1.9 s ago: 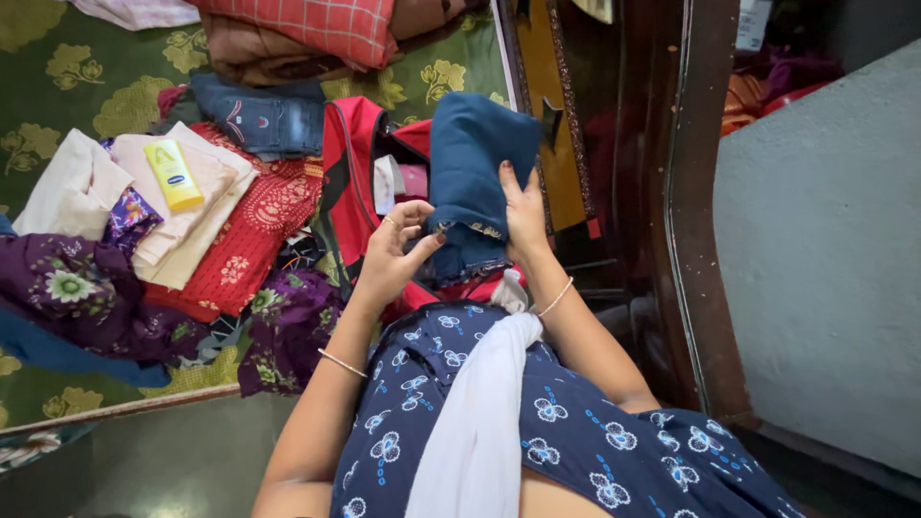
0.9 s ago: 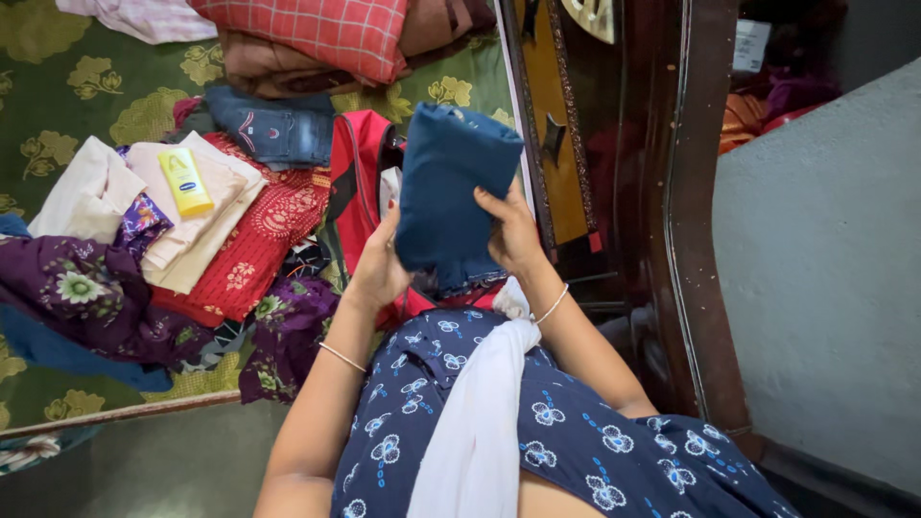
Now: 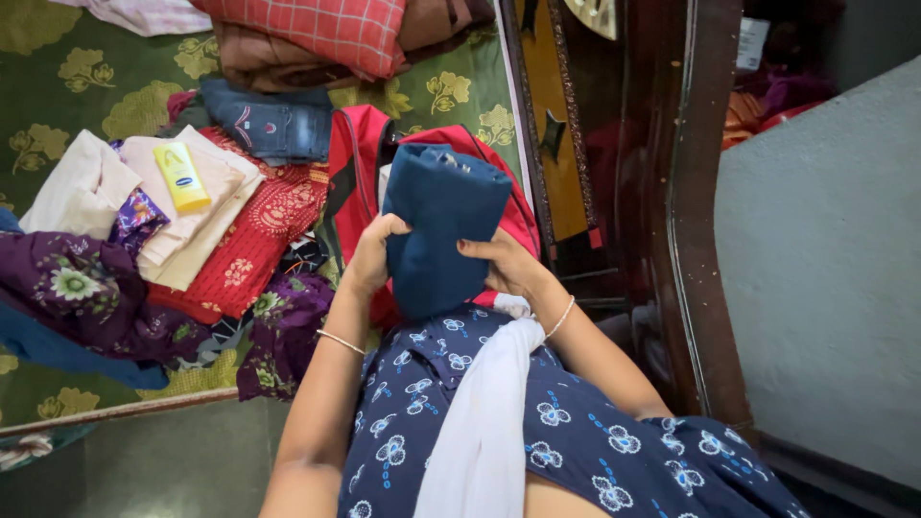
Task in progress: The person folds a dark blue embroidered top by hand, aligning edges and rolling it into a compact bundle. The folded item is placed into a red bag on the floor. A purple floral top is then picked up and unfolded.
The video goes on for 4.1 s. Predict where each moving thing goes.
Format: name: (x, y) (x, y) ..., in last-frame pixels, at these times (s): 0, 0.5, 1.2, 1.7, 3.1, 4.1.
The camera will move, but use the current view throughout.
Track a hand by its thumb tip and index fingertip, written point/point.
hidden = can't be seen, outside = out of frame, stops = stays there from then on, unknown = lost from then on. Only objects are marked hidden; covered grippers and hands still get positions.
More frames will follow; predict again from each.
dark blue embroidered top: (443, 226) (449, 214) (460, 235) (429, 224) (463, 187) (468, 237)
left hand: (402, 224)/(425, 205) (427, 266)/(407, 156) (452, 255)/(444, 198) (420, 212)/(418, 194) (435, 226)/(431, 202) (450, 272)/(459, 227)
right hand: (458, 248)/(443, 224) (471, 240)/(486, 174) (469, 256)/(467, 208) (447, 238)/(451, 193) (500, 183)/(471, 176) (494, 250)/(481, 218)

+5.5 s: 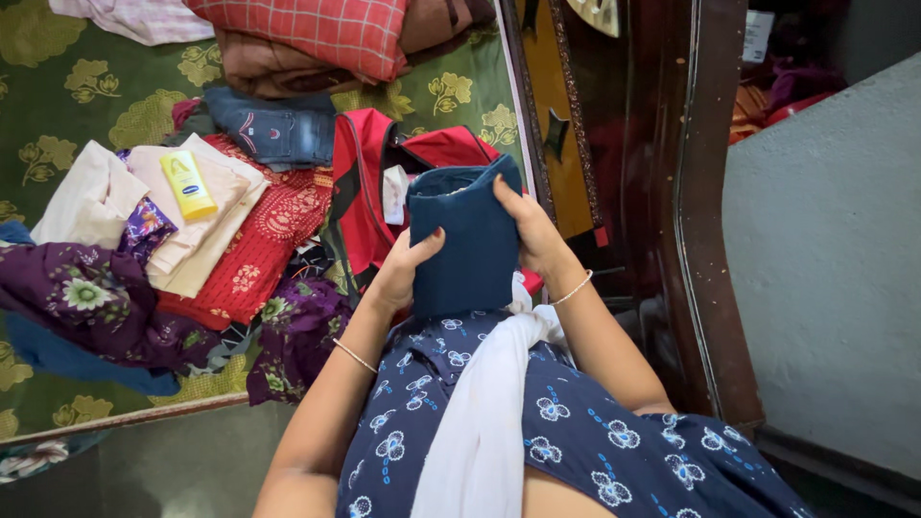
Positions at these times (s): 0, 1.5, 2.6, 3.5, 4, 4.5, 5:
dark blue embroidered top: (465, 239) (437, 208) (433, 208) (464, 209) (462, 222) (467, 220) (457, 214)
left hand: (441, 234)/(459, 218) (388, 186)/(434, 179) (401, 189)/(427, 181) (435, 195)/(410, 161) (478, 209)/(456, 170) (464, 217)/(421, 171) (435, 224)/(463, 215)
right hand: (500, 181)/(473, 194) (462, 252)/(458, 204) (424, 237)/(420, 188) (481, 210)/(466, 200) (474, 229)/(462, 213) (488, 222)/(467, 215) (490, 210)/(465, 202)

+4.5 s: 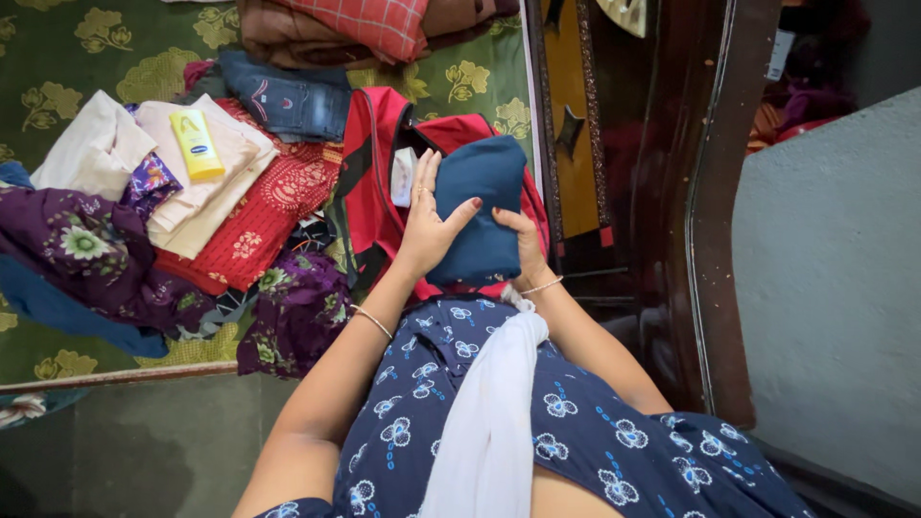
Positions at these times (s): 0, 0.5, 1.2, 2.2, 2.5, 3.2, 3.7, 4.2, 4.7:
dark blue embroidered top: (476, 209) (468, 201) (451, 201) (454, 200) (472, 187) (475, 190) (465, 222) (456, 210) (453, 208)
left hand: (475, 205)/(434, 155) (446, 208)/(473, 203) (448, 213)/(447, 183) (431, 185)/(437, 177) (457, 212)/(460, 198) (450, 235)/(452, 200) (432, 236)/(447, 215) (406, 197)/(414, 184) (401, 193)/(423, 189)
right hand: (497, 212)/(476, 203) (501, 200)/(476, 190) (476, 193)/(493, 142) (470, 220)/(463, 192) (482, 203)/(486, 171) (511, 166)/(554, 111) (490, 165)/(471, 148) (494, 194)/(477, 178) (532, 164)/(501, 146)

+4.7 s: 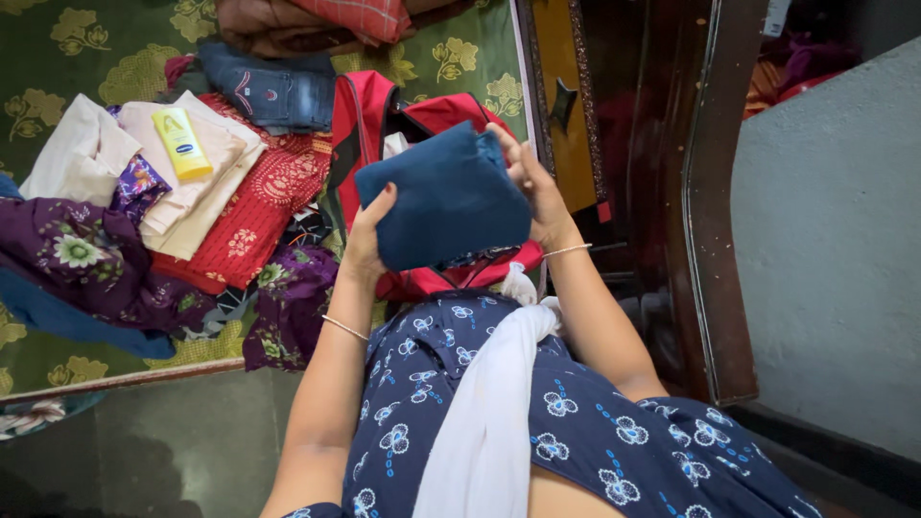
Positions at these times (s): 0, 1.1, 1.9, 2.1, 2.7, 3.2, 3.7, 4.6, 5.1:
dark blue embroidered top: (443, 197) (437, 236) (441, 249) (441, 251) (439, 253) (440, 254) (441, 255) (435, 278) (439, 284)
left hand: (389, 184)/(412, 179) (384, 256)/(386, 219) (358, 290)/(370, 266) (360, 286)/(371, 268) (365, 281)/(373, 266) (362, 290)/(374, 269) (365, 287)/(374, 271) (377, 317)/(396, 299) (386, 319)/(403, 301)
right hand: (522, 148)/(490, 130) (511, 188)/(496, 182) (507, 190)/(519, 139) (499, 196)/(532, 137) (513, 189)/(523, 171) (511, 190)/(514, 184) (505, 195)/(518, 165) (517, 279)/(484, 260) (438, 251)/(436, 236)

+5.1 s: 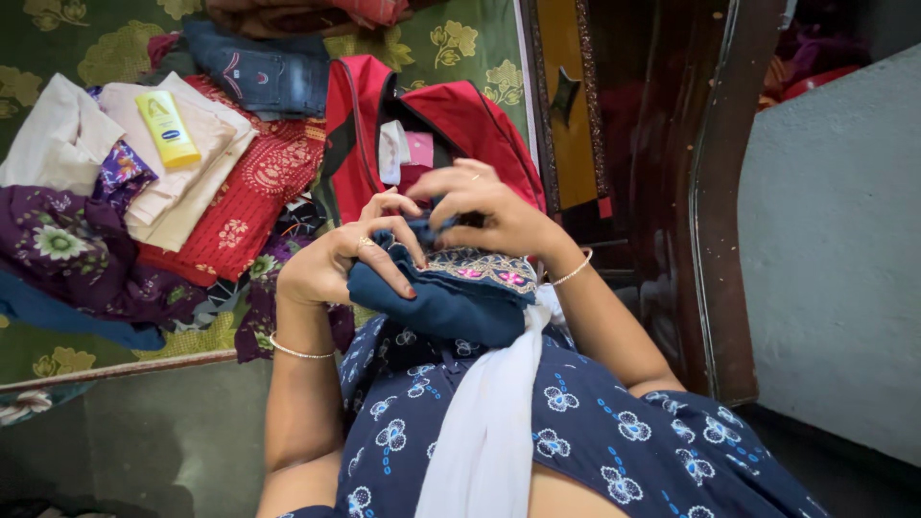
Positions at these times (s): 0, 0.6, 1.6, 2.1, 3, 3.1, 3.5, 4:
dark blue embroidered top: (440, 281) (447, 277) (445, 271) (449, 267) (456, 259) (460, 260) (458, 263) (446, 247)
left hand: (386, 316)/(404, 297) (387, 304)/(410, 284) (379, 313)/(400, 293) (381, 318)/(403, 294) (414, 294)/(428, 261) (417, 293)/(434, 265) (428, 287)/(438, 258) (391, 268)/(402, 233)
right hand: (439, 246)/(437, 230) (435, 224)/(425, 195) (528, 219)/(531, 204) (517, 191)/(517, 196) (499, 237)/(516, 230) (502, 224)/(518, 218) (492, 268)/(498, 240) (515, 234)/(524, 193)

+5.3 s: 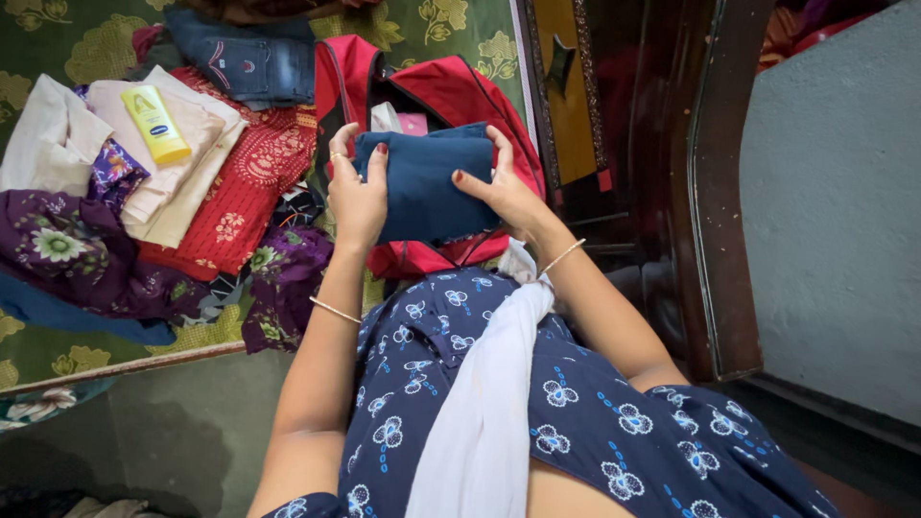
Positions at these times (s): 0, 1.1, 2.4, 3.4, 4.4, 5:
dark blue embroidered top: (430, 183) (431, 154) (463, 147) (459, 184) (385, 195) (429, 181)
left hand: (380, 149)/(352, 127) (397, 139)/(380, 137) (401, 149)/(413, 160) (430, 159)/(443, 158) (353, 181)/(342, 193) (395, 182)/(399, 176)
right hand: (460, 173)/(493, 131) (462, 127)/(479, 94) (486, 156)/(457, 149) (472, 195)/(463, 157) (420, 263)/(409, 221) (445, 202)/(445, 198)

